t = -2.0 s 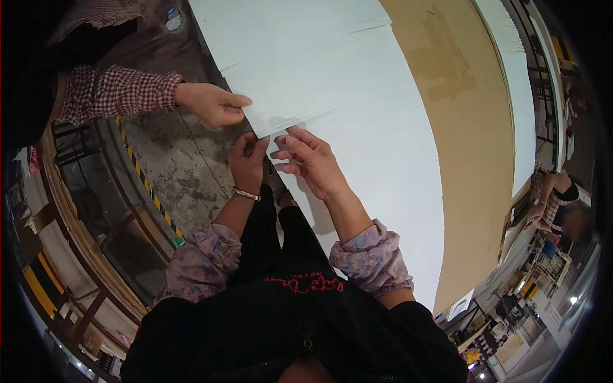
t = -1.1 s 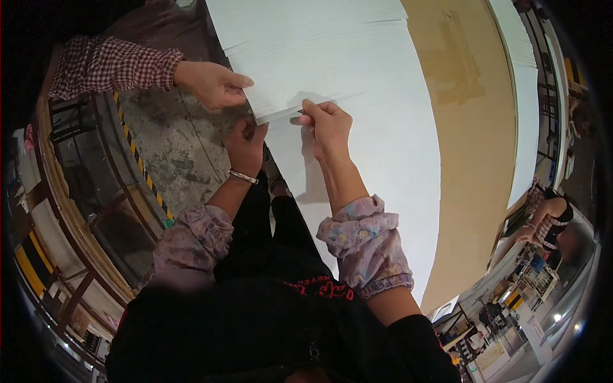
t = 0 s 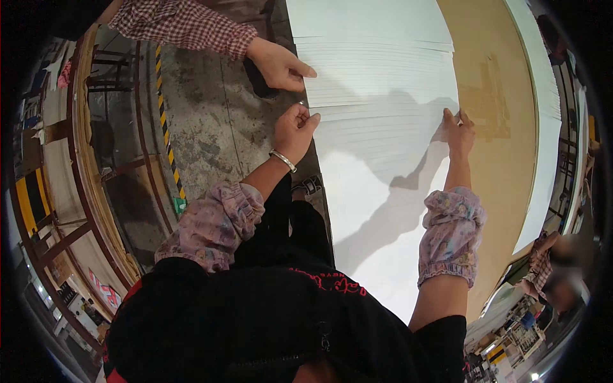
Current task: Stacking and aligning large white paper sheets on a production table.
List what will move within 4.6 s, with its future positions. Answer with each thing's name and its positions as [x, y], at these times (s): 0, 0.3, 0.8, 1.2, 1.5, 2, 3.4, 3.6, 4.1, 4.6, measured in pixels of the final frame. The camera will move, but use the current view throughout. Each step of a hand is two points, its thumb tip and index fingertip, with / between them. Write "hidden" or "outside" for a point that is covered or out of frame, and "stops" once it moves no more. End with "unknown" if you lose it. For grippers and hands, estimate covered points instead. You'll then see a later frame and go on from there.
fanned stack of large white paper sheets: [375, 72] [377, 74] [378, 70] [379, 59] [379, 62] [378, 61] [376, 62] [374, 61] [374, 59] [372, 57]
left hand: [319, 118]/[310, 119] [315, 119]/[300, 104] [326, 123]/[309, 112] [313, 110]/[308, 102] [318, 114]/[312, 100] [316, 110]/[310, 103] [322, 98]/[305, 87] [319, 100]/[306, 89] [317, 98]/[304, 93] [319, 98]/[311, 90]
right hand: [444, 111]/[460, 111] [446, 111]/[459, 108] [448, 114]/[459, 114] [444, 106]/[458, 101] [377, 120]/[383, 104] [364, 124]/[371, 99] [357, 118]/[362, 92] stops

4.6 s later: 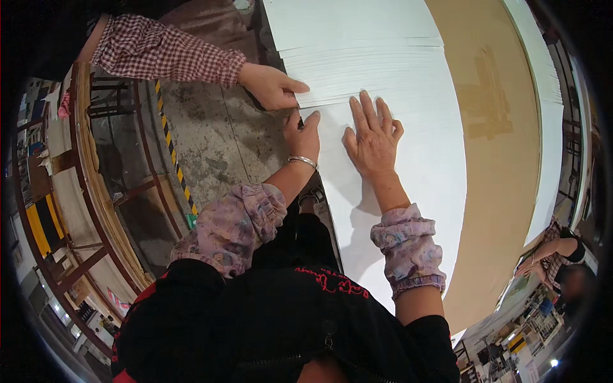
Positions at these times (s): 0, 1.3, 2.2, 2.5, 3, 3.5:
fanned stack of large white paper sheets: [364, 67] [362, 65] [368, 59] [366, 60] [364, 53] [364, 55]
left hand: [317, 114]/[309, 106] [311, 110]/[295, 99] [316, 103]/[306, 100] [314, 105]/[303, 100] [313, 103]/[300, 93] [316, 101]/[295, 87]

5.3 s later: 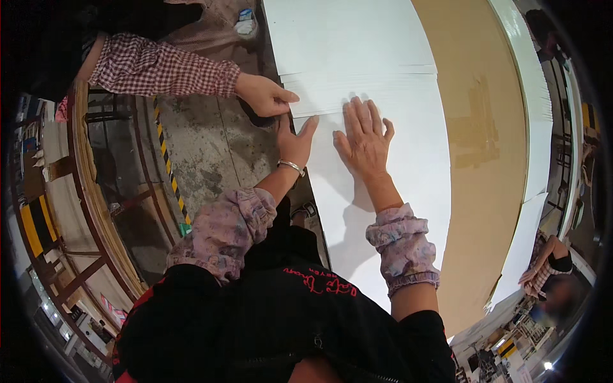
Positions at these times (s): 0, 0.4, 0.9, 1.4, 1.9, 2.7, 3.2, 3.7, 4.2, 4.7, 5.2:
right hand: [341, 134]/[351, 104] [344, 134]/[353, 106] [345, 136]/[353, 110] [347, 135]/[354, 107] [348, 134]/[354, 106] [345, 130]/[353, 103] [347, 131]/[355, 102] [346, 129]/[354, 99] [338, 122]/[344, 96] stops

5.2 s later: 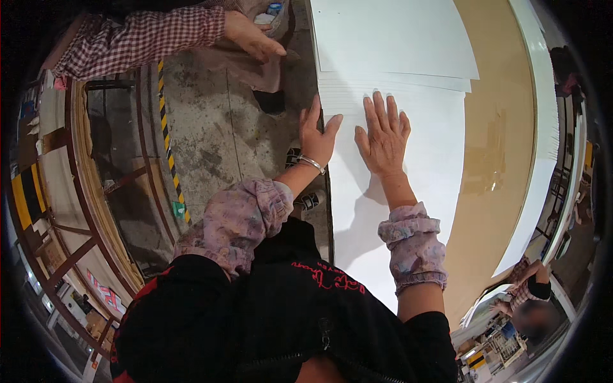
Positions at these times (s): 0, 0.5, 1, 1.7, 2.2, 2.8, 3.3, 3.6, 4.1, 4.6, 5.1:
left hand: [340, 119]/[318, 96] [339, 123]/[318, 99] [340, 121]/[319, 98] [339, 114]/[325, 96] [345, 118]/[329, 97] [346, 118]/[330, 98] [343, 116]/[327, 98] [339, 113]/[328, 97] [342, 117]/[332, 101] [344, 116]/[325, 99] [340, 113]/[334, 103]
right hand: [362, 128]/[370, 99] [368, 135]/[372, 112] [368, 131]/[371, 108] [373, 132]/[376, 108] [376, 134]/[383, 110] [377, 134]/[384, 108] [375, 133]/[383, 107] [375, 132]/[383, 106] [375, 133]/[378, 112] [377, 136]/[381, 113] [373, 132]/[378, 107]

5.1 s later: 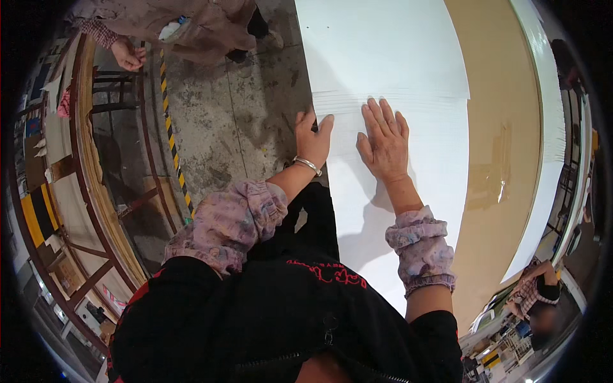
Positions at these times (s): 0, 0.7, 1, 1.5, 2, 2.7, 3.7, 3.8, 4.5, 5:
fanned stack of large white paper sheets: [391, 80] [391, 80] [394, 71] [394, 53] [386, 34] [375, 45] [379, 54] stops
left hand: [332, 119]/[326, 110] [330, 116]/[315, 95] [330, 109]/[317, 86] [327, 94]/[317, 102] [319, 84]/[309, 97] [314, 69]/[299, 84] [321, 80]/[309, 86] [321, 83]/[309, 85] [325, 91]/[312, 80] [328, 87]/[314, 82]
right hand: [366, 134]/[368, 108] [370, 131]/[371, 108] [373, 128]/[373, 104] [370, 136]/[373, 112] [365, 133]/[368, 106] [366, 101]/[368, 81] [370, 96]/[370, 79] [369, 96]/[370, 77] [365, 98]/[366, 74] [356, 97]/[361, 73]

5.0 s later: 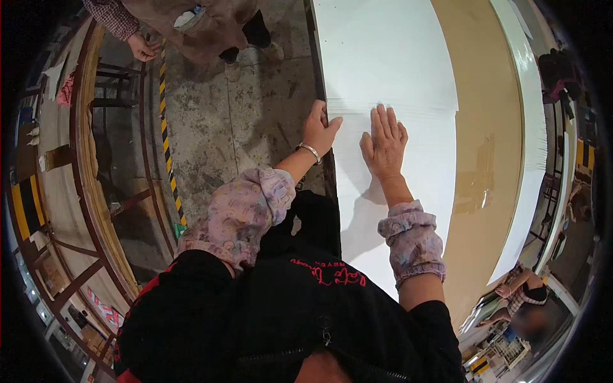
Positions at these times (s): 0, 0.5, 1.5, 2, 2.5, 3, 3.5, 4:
left hand: [341, 120]/[328, 113] [339, 116]/[325, 117] [339, 109]/[327, 113] [336, 113]/[330, 107] [336, 104]/[327, 103] stops
right hand: [369, 134]/[376, 111] [369, 135]/[376, 110] [364, 126]/[377, 101] [383, 127]/[395, 108] [382, 129]/[393, 109] [387, 131]/[394, 115] [385, 128]/[391, 112] [378, 118]/[388, 97]

